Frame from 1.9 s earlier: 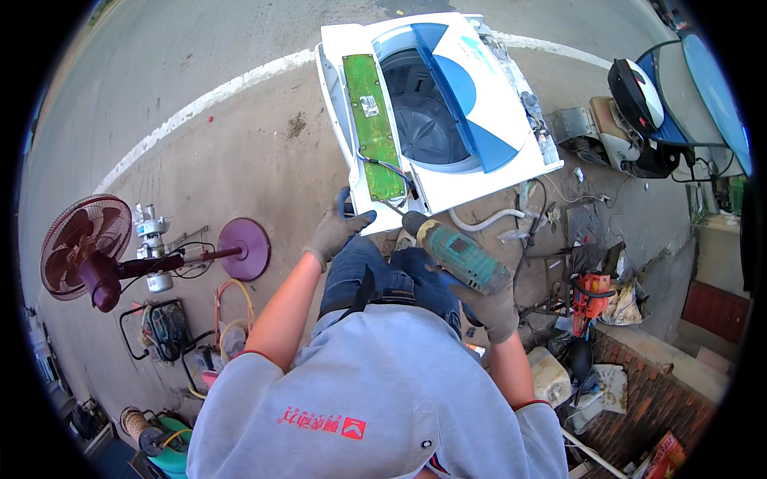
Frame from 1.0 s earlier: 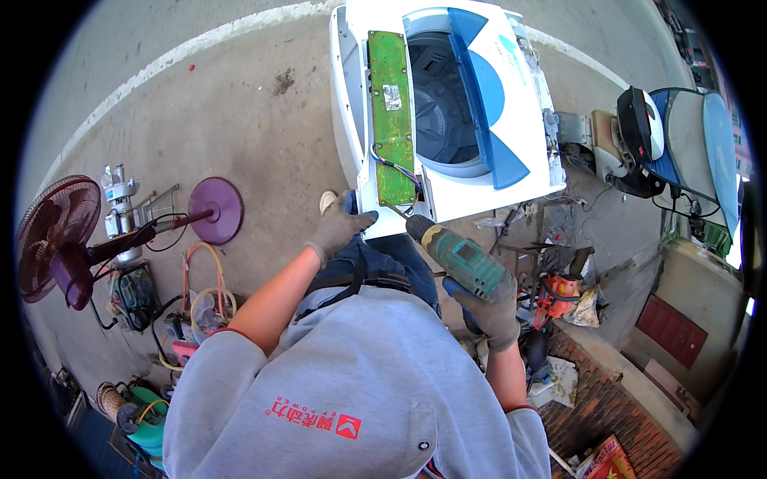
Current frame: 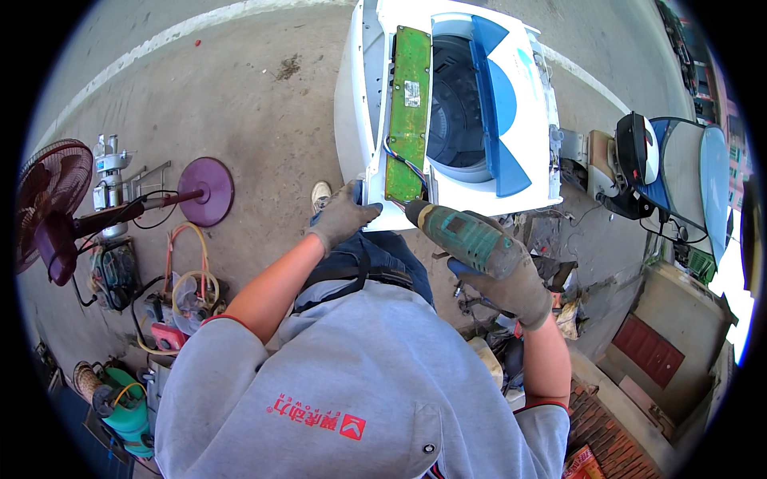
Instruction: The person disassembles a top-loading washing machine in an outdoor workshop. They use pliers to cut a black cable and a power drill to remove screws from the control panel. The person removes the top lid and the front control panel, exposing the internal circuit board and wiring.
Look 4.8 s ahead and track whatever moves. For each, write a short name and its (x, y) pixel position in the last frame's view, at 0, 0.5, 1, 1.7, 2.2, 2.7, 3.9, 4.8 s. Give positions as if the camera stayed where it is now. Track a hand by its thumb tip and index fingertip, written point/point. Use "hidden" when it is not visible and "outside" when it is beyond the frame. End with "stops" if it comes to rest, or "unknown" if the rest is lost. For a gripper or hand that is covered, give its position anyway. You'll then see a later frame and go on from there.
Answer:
green cordless power drill: (470, 242) (471, 244) (473, 245) (494, 247) (491, 242) (498, 240) (533, 224) (484, 174)
left hand: (380, 207)/(367, 192) (384, 210)/(383, 183) (384, 209)/(394, 193) (375, 207)/(375, 195) (371, 207)/(373, 194) (370, 203)/(372, 191) (412, 198)/(411, 186) (357, 138)/(367, 137)
right hand: (455, 273)/(467, 218) (456, 275)/(469, 216) (458, 279)/(473, 220) (479, 272)/(489, 241) (470, 266)/(478, 230) (473, 262)/(480, 230) (515, 245)/(523, 213) (468, 196)/(472, 166)

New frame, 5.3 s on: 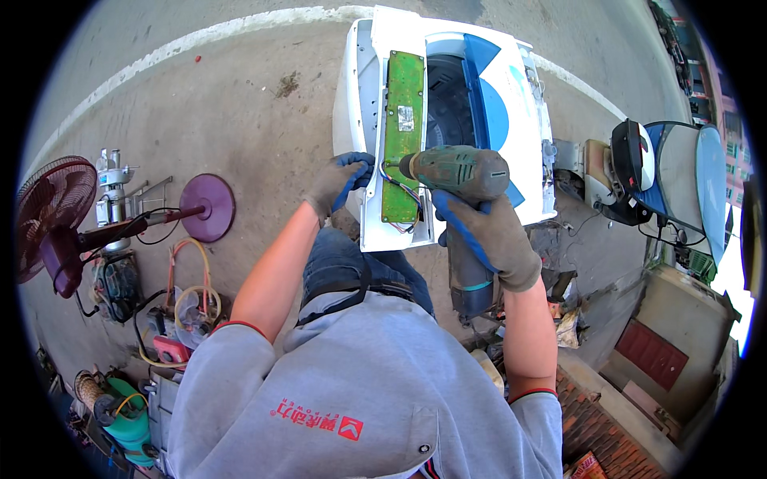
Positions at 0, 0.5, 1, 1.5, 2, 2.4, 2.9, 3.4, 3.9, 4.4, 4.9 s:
green cordless power drill: (463, 182) (465, 185) (469, 184) (501, 189) (499, 187) (498, 185) (499, 186) (492, 183) (502, 174) stops
left hand: (363, 162)/(373, 160) (380, 164)/(375, 162) (395, 173)/(380, 162) (387, 167)/(376, 168) (346, 183)/(356, 180) (352, 181)/(361, 180) (354, 183)/(363, 181) (356, 182)/(363, 180) (358, 159)/(369, 157) (416, 163)/(409, 155) (409, 157)/(403, 155)
right hand: (443, 203)/(446, 180) (448, 205)/(450, 178) (453, 204)/(453, 182) (489, 203)/(485, 184) (486, 200)/(484, 179) (486, 197)/(483, 177) (486, 202)/(483, 183) (484, 200)/(486, 175) (489, 192)/(488, 180) (483, 196)/(482, 181) (494, 192)/(488, 178)

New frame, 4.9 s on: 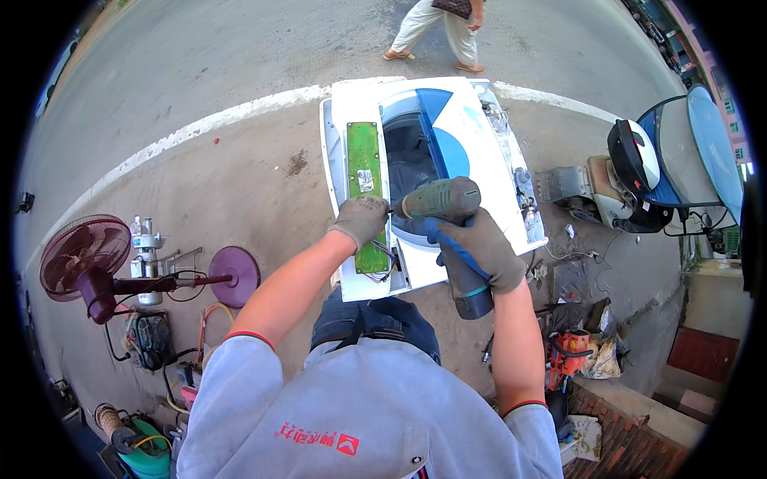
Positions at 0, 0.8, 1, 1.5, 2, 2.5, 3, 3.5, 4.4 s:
green cordless power drill: (447, 207) (409, 208) (400, 202) (399, 204) (388, 184) (393, 182) (393, 181) (428, 174) (422, 155)
left hand: (383, 216)/(379, 216) (339, 191)/(348, 197) (347, 193)/(353, 200) (352, 196)/(357, 202) (355, 196)/(360, 201) (357, 197)/(359, 188) (359, 204)/(365, 193) (350, 183)/(355, 186) (356, 184)/(355, 195)
right hand: (436, 229)/(438, 219) (388, 219)/(406, 198) (376, 216)/(397, 196) (374, 213)/(395, 199) (362, 195)/(382, 182) (367, 192)/(387, 182) (369, 193)/(387, 183) (411, 177)/(424, 174) (401, 165)/(416, 161)

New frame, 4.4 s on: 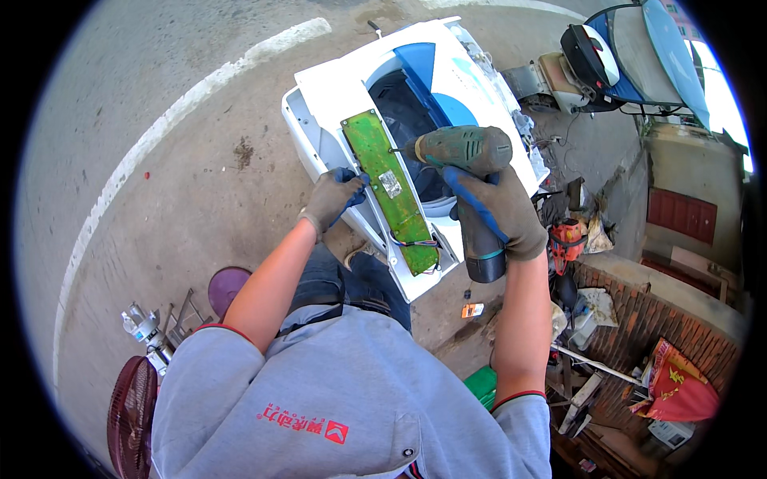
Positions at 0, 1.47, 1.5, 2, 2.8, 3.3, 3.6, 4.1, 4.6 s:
green cordless power drill: (469, 156) (509, 137) (504, 133) (455, 113) (446, 91) (437, 87) (441, 89) (440, 90) (459, 117)
left hand: (361, 177)/(358, 185) (395, 151)/(388, 145) (391, 149)/(385, 145) (333, 145)/(339, 146) (336, 102)/(348, 113) (347, 102)/(351, 106) (366, 115)/(359, 106) (376, 120)/(369, 114) (326, 101)/(334, 109)
right hand: (456, 177)/(456, 158) (498, 148)/(499, 131) (490, 145)/(488, 129) (441, 128)/(441, 121) (429, 104)/(424, 99) (422, 108)/(423, 100) (427, 111)/(430, 104) (427, 112)/(428, 103) (442, 142)/(445, 121)

